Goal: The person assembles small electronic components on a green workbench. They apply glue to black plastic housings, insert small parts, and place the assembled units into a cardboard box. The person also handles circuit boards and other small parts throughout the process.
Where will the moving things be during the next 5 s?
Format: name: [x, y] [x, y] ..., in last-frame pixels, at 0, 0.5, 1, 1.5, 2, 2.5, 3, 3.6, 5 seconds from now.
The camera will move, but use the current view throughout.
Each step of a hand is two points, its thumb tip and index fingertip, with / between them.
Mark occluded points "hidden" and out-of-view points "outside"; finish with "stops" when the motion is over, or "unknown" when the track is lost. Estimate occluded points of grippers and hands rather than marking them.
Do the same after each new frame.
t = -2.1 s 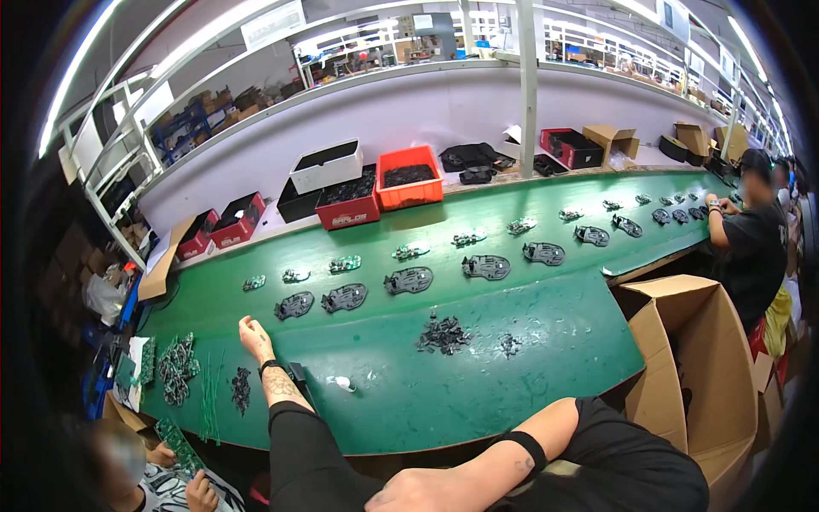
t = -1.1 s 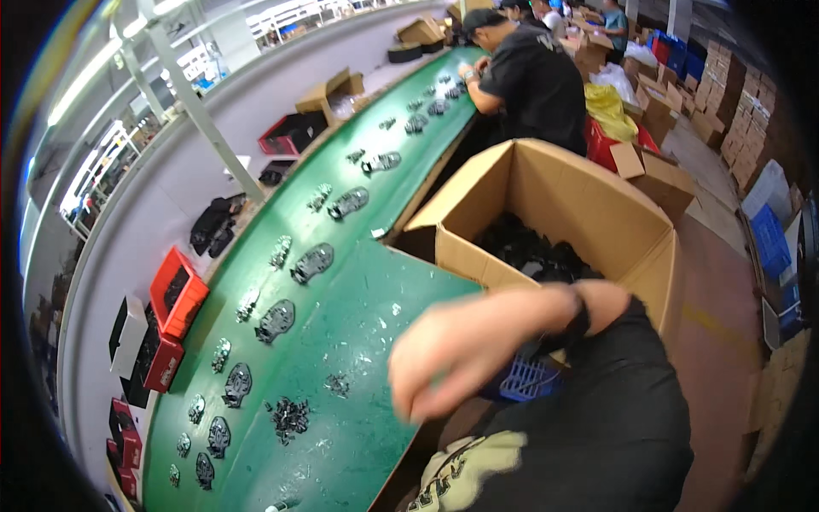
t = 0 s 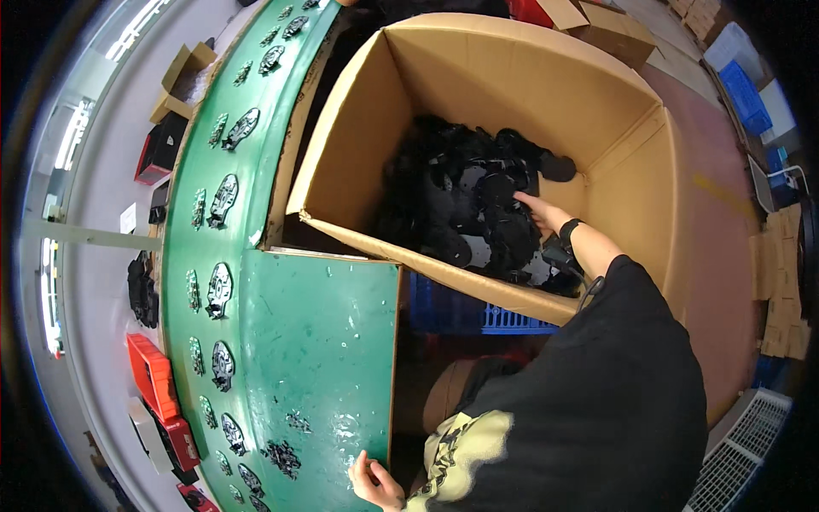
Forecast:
left hand: [373, 463]/[362, 454] [369, 464]/[363, 453] [368, 461]/[363, 450] [367, 461]/[363, 451] [367, 461]/[364, 451] [369, 460]/[366, 450] [372, 457]/[369, 447] [382, 449]/[377, 443] [314, 359]/[263, 364]
right hand: [514, 193]/[523, 205] [502, 238]/[513, 218] [498, 237]/[505, 206] [465, 252]/[488, 212] [433, 247]/[465, 211] [408, 195]/[440, 180] [378, 202]/[416, 183] [396, 199]/[413, 171] [533, 72]/[505, 75]

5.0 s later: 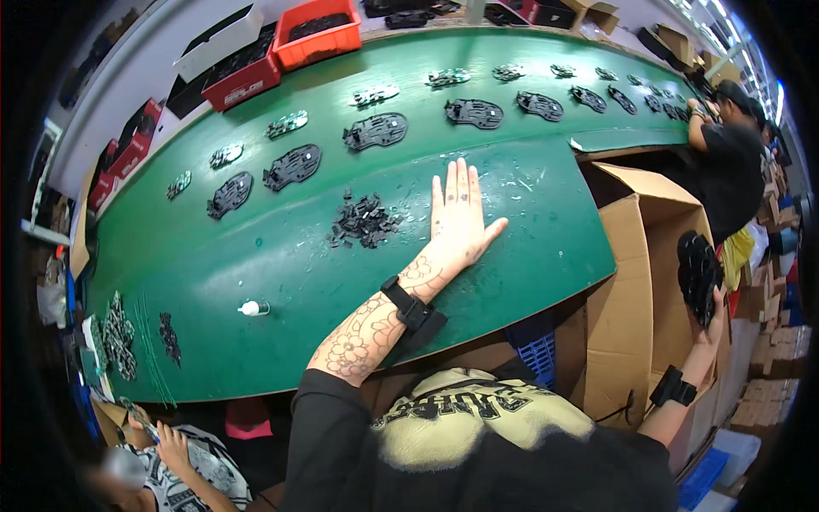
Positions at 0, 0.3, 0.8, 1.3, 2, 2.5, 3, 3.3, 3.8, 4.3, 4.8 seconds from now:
stack of black mouse base plates: [697, 275] [596, 260] [379, 315] [424, 269] [447, 257] [436, 265] [428, 278] [413, 292] [391, 306] [397, 310] [403, 306]
black mouse base plate: hidden hidden [415, 317] [454, 277] [564, 205] [523, 193] [523, 193] [523, 193] [523, 193] [522, 197] [536, 248]
black mouse base plate: hidden hidden hidden hidden [472, 270] [462, 280] [543, 279] [580, 265] [567, 249] [582, 232] [582, 232]
black mouse base plate: hidden hidden hidden hidden hidden hidden [442, 294] [425, 311] [401, 325] [411, 328] [438, 324]
left hand: [503, 221]/[468, 167] [507, 254]/[473, 177] [385, 340]/[329, 273] [423, 296]/[385, 243] [428, 284]/[409, 228] [420, 295]/[396, 233] [403, 311]/[388, 250] [383, 323]/[372, 261] [359, 343]/[351, 280] [368, 343]/[361, 278] [397, 342]/[381, 274]
right hand: [717, 291]/[705, 277] [629, 283]/[614, 232] [408, 316]/[418, 253] [461, 256]/[462, 226] [573, 183]/[564, 167] [502, 249]/[492, 217] [568, 267]/[570, 248] [607, 275]/[605, 266] [578, 260]/[586, 242] [522, 239]/[533, 211] [450, 324]/[443, 287]

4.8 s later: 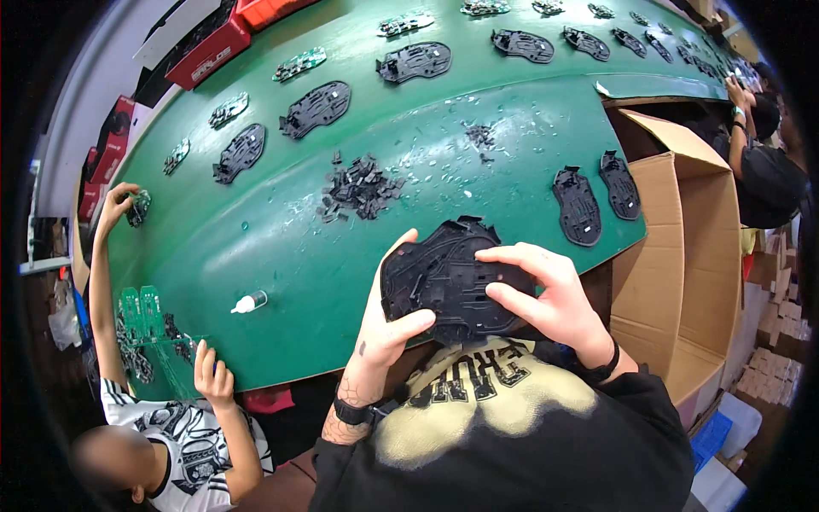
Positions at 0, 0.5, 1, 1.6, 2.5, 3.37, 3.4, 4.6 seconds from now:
stack of black mouse base plates: [442, 279] [405, 279] [372, 300] [291, 290] [291, 290] hidden hidden hidden
black mouse base plate: [476, 292] [548, 232] stops
black mouse base plate: hidden [432, 289] [462, 297] [484, 263] [501, 241] stops
black mouse base plate: hidden hidden hidden [313, 301] [418, 292] [435, 261] stops
black mouse base plate: hidden hidden hidden hidden [321, 313] [361, 307] [367, 304] [389, 303]
black mouse base plate: hidden hidden hidden hidden hidden [305, 270] [305, 270] [292, 314]
left hand: [434, 317]/[411, 235] [399, 313]/[379, 243] [376, 334]/[352, 269] [312, 319]/[279, 309] [343, 337]/[337, 312] [324, 318]/[297, 301] [325, 320]/[298, 303] [316, 340]/[315, 326]
right hand: [492, 296]/[485, 253] [571, 234]/[578, 215] [484, 280]/[482, 245] [505, 292]/[508, 284] [447, 316]/[421, 305] [398, 296]/[384, 285] [399, 291]/[385, 283] [491, 134]/[486, 117]

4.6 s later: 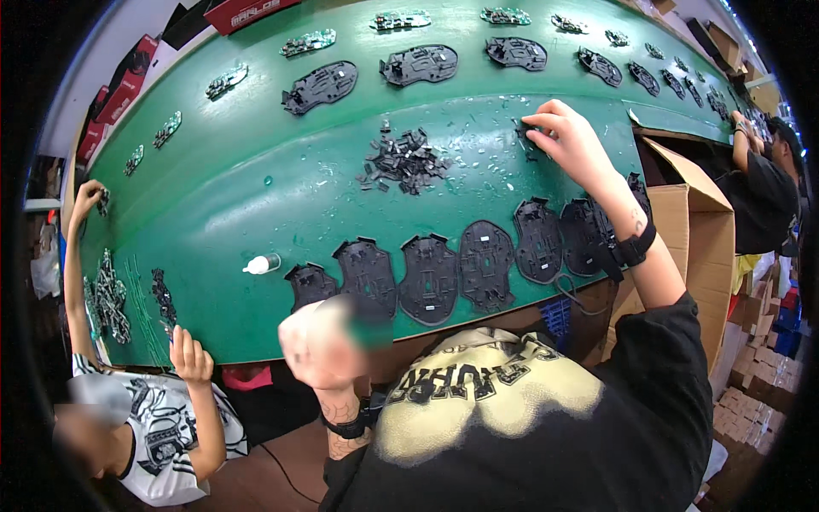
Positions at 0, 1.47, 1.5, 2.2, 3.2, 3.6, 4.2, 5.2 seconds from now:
black mouse base plate: [486, 264] [462, 242] [461, 243] [441, 251] stops
black mouse base plate: [312, 289] [313, 312] stops
left hand: [336, 321]/[341, 304] [474, 285]/[488, 250] [476, 283]/[486, 247] [578, 307]/[593, 278] [617, 273]/[636, 245] [617, 272]/[636, 244] [612, 272]/[631, 243] [576, 289]/[594, 253]
right hand: [533, 134]/[530, 118] [656, 221]/[654, 214] [656, 221]/[654, 214] [648, 233]/[647, 226] [643, 233]/[641, 227] [643, 232]/[645, 228] [642, 228]/[646, 225] [570, 151]/[565, 145]

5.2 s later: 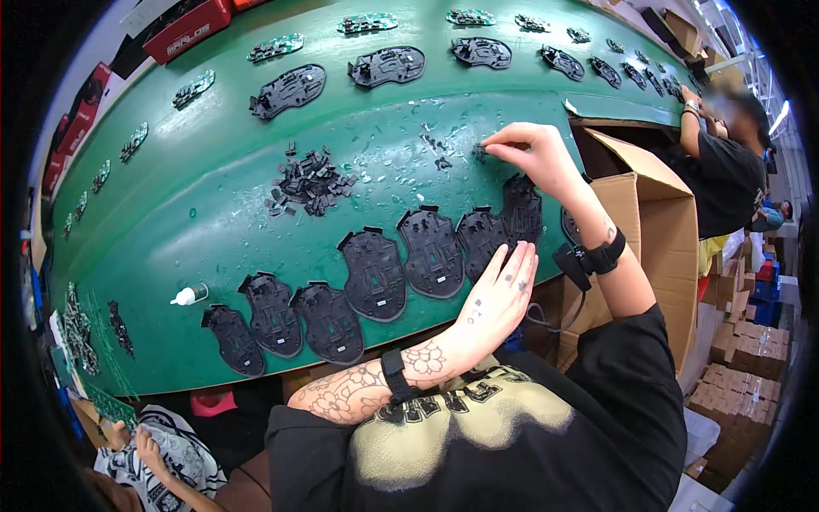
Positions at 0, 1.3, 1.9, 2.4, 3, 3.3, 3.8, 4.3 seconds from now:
left hand: [514, 297]/[531, 257] [505, 294]/[530, 255] [494, 297]/[508, 261] [489, 297]/[502, 257] [476, 313]/[494, 268] [475, 313]/[493, 268] [477, 308]/[493, 270] [373, 364]/[366, 339]
right hand: [493, 150]/[488, 144] [537, 233]/[544, 226] [494, 151]/[491, 145] [502, 144]/[500, 136] [512, 260]/[507, 251] [507, 260]/[505, 253] [505, 255]/[509, 248] [512, 153]/[509, 146]

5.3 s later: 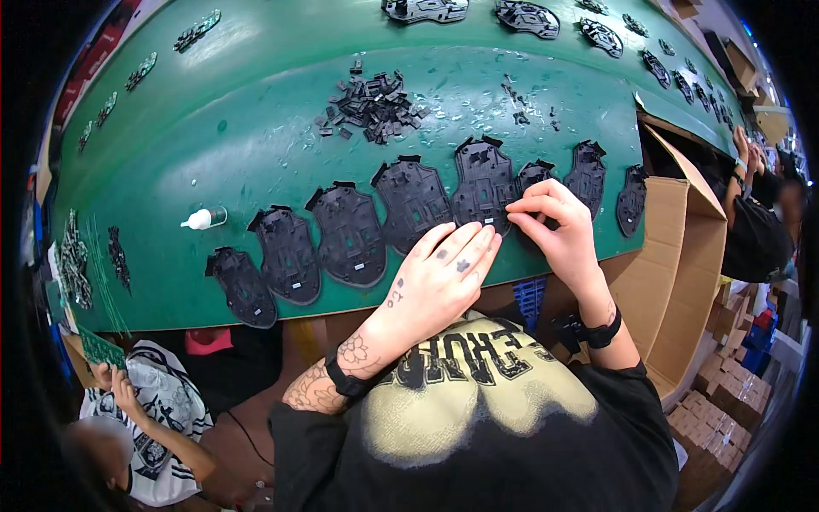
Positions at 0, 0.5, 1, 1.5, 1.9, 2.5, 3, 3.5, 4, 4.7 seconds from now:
black mouse base plate: [536, 183] [536, 183] [536, 183] [555, 179] [551, 185] [561, 181] [559, 181] [544, 190] stops
left hand: [472, 277]/[497, 240] [470, 275]/[495, 240] [472, 276]/[496, 244] [538, 260]/[568, 226] [530, 257]/[555, 225] [533, 241]/[543, 222] [540, 236]/[544, 228] [466, 302]/[479, 284] [427, 275]/[449, 248] [430, 277]/[450, 250]
right hand: [514, 218]/[514, 207] [510, 212]/[516, 203] [571, 127]/[566, 114] [558, 129]/[560, 119] [580, 128]/[581, 121] [585, 177]/[587, 170] [589, 177]/[592, 171] [517, 219]/[512, 209] [464, 227]/[461, 216] [458, 225]/[459, 216]

